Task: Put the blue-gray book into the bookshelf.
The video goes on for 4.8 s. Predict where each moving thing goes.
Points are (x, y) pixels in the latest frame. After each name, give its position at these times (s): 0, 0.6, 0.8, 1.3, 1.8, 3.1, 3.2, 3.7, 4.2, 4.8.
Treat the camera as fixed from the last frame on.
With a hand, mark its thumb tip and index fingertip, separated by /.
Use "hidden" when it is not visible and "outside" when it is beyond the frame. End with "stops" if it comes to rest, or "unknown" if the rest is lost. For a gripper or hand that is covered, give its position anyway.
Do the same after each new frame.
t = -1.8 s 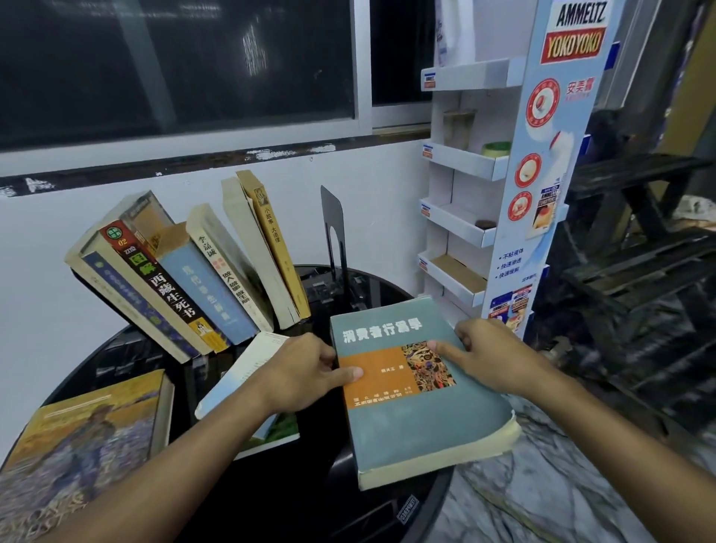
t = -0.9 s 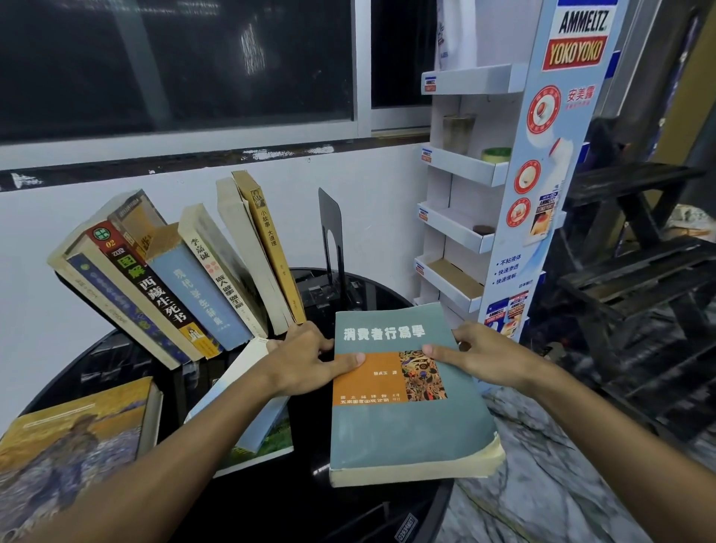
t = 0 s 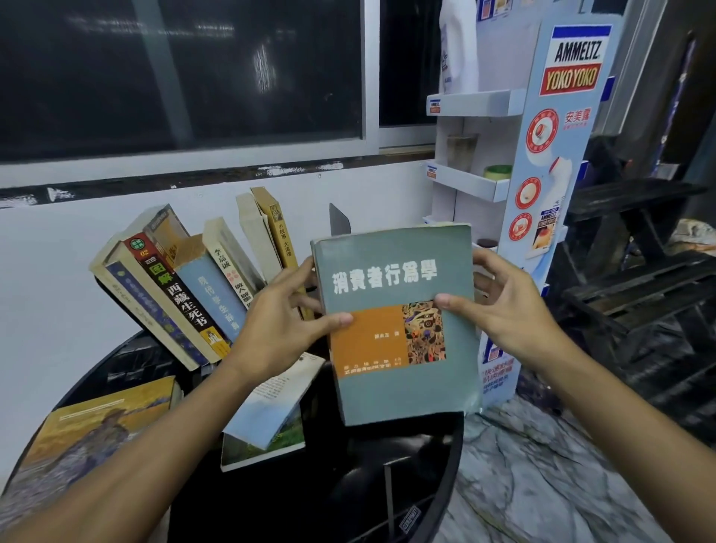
thick blue-gray book with orange band: (397, 325) (384, 316) (375, 318) (369, 326) (382, 325) (331, 270) (328, 270) (309, 252) (306, 261) (304, 262)
left hand: (350, 317)/(329, 249) (349, 329)/(330, 260) (356, 348)/(350, 283) (383, 384)/(356, 286) (409, 380)/(371, 285) (287, 236)/(278, 192) (283, 235)/(275, 194) (281, 238)/(268, 227) (280, 235)/(270, 222) (277, 235)/(271, 218)
right hand: (440, 300)/(448, 258) (417, 296)/(453, 254) (383, 295)/(402, 266) (346, 323)/(371, 249) (378, 285)/(419, 273) (319, 208)/(354, 197) (314, 207)/(348, 196) (296, 204)/(326, 194) (295, 223)/(322, 213) (296, 242)/(308, 218)

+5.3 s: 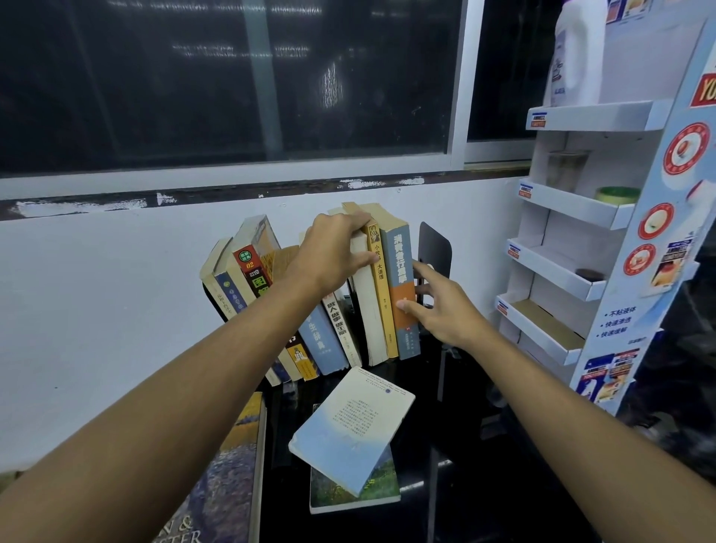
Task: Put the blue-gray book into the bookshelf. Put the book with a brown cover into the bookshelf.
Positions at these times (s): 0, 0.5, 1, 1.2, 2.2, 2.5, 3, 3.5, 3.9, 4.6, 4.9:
brown hardcover book with painted cover: (227, 481) (227, 481) (227, 481) (227, 481) outside outside outside (103, 504) (89, 490) outside outside
left hand: (379, 254)/(373, 234) (378, 255)/(372, 236) (351, 270)/(344, 227) (295, 332)/(290, 288) (139, 528)/(117, 534) (131, 537)/outside (132, 518)/outside (83, 508)/(47, 408) (86, 515)/(27, 413) outside/(73, 447) outside/(124, 457)
right hand: (399, 299)/(404, 255) (396, 299)/(402, 255) (387, 296)/(399, 252) (344, 342)/(347, 299) (195, 522)/(217, 479) (201, 514)/(237, 480) (191, 504)/(257, 466) (168, 465)/(217, 376) (179, 453)/(226, 356) outside/(151, 360) (86, 540)/(169, 362)

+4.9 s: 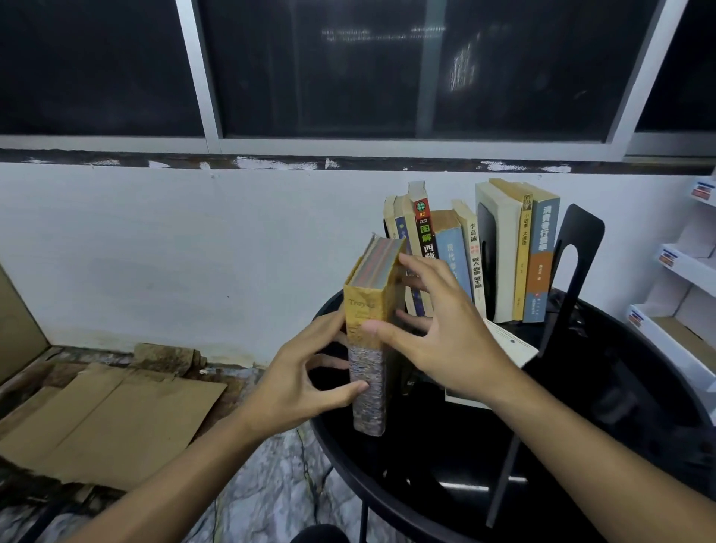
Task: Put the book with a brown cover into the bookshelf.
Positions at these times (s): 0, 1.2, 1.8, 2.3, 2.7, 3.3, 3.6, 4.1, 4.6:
brown hardcover book with painted cover: (374, 334) (424, 328) (553, 310) (638, 300) (640, 298) (613, 285) (600, 273) (575, 247) (565, 249)
left hand: (367, 381)/(357, 308) (441, 375)/(411, 292) (472, 300)/(454, 242) (554, 242)/(544, 176) (567, 227)/(573, 176) (544, 230)/(548, 202) (543, 230)/(538, 210) stops
right hand: (372, 325)/(397, 254) (423, 290)/(455, 289) (574, 255)/(618, 263) (656, 247)/(703, 259) (652, 250)/(693, 258) (621, 233)/(662, 240) (599, 221)/(634, 225) (579, 204)/(606, 203) (562, 220)/(589, 221)

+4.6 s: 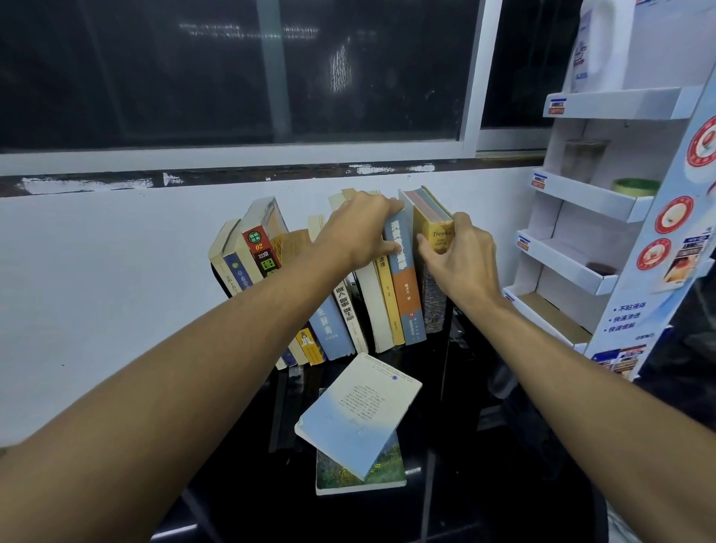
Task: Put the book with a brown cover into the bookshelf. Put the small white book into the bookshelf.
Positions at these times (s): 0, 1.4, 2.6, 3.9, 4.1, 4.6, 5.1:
brown hardcover book with painted cover: (431, 263) (429, 277) (386, 274) stops
small white and pale blue book: (359, 414) (359, 414) (360, 406) (359, 402) (358, 385) (358, 365) (373, 365)
left hand: (401, 248)/(392, 225) (405, 248)/(397, 220) (326, 413)/(323, 386) (341, 395)/(343, 370) (342, 387)/(340, 347) (339, 380)/(332, 318) (325, 309)/(315, 259)
right hand: (422, 232)/(448, 230) (427, 241)/(419, 214) (404, 410)/(420, 408) (375, 386)/(389, 373) (380, 377)/(391, 348) (382, 359)/(401, 329) (387, 347)/(409, 329)

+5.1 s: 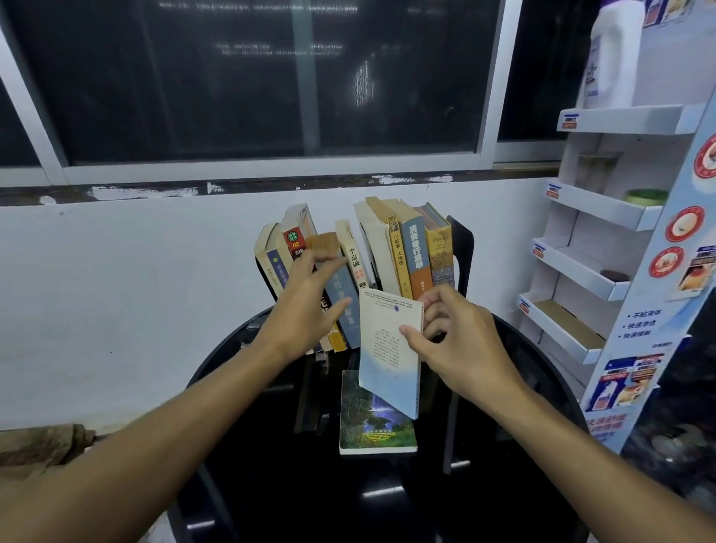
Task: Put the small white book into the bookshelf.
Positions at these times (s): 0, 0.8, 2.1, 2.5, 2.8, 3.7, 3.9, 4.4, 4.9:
small white and pale blue book: (390, 352) (385, 314) (358, 284) (356, 277) (350, 273) (358, 304) (358, 304) (351, 299) (350, 301)
left hand: (350, 298)/(343, 255) (349, 266)/(346, 247) (347, 265)/(346, 245) (347, 266)/(345, 248) (347, 266)/(345, 250) (346, 265)/(341, 240) (345, 265)/(340, 239) (346, 265)/(341, 248) (348, 273)/(343, 243)
right hand: (402, 328)/(422, 314) (396, 288)/(408, 272) (374, 253)/(382, 241) (374, 252)/(381, 241) (368, 258)/(377, 246) (376, 318)/(368, 278) (377, 319)/(367, 277) (373, 315)/(365, 273) (375, 307)/(369, 274)

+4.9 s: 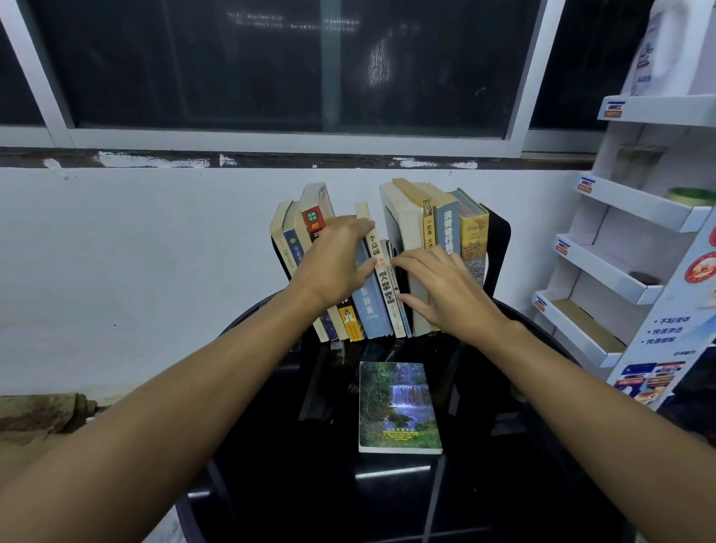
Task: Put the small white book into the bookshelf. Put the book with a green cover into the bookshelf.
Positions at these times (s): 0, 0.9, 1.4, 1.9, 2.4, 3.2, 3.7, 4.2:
small white and pale blue book: (398, 291) (429, 292) stops
small green book with waterfall cover: (398, 405) (398, 406) (401, 401) (402, 400) (395, 373) (399, 357) (425, 349) (425, 313)
left hand: (374, 259)/(369, 226) (378, 398)/(359, 367) (391, 407)/(378, 352) (398, 404)/(371, 363) (390, 389)/(377, 328) (377, 355)/(366, 290) (390, 264)/(378, 207) (373, 257)/(366, 231)
right hand: (400, 297)/(396, 261) (413, 392)/(423, 370) (396, 398)/(408, 354) (415, 394)/(434, 372) (404, 382)/(416, 341) (416, 344)/(434, 325) (431, 332)/(448, 316) (427, 290)/(444, 275)

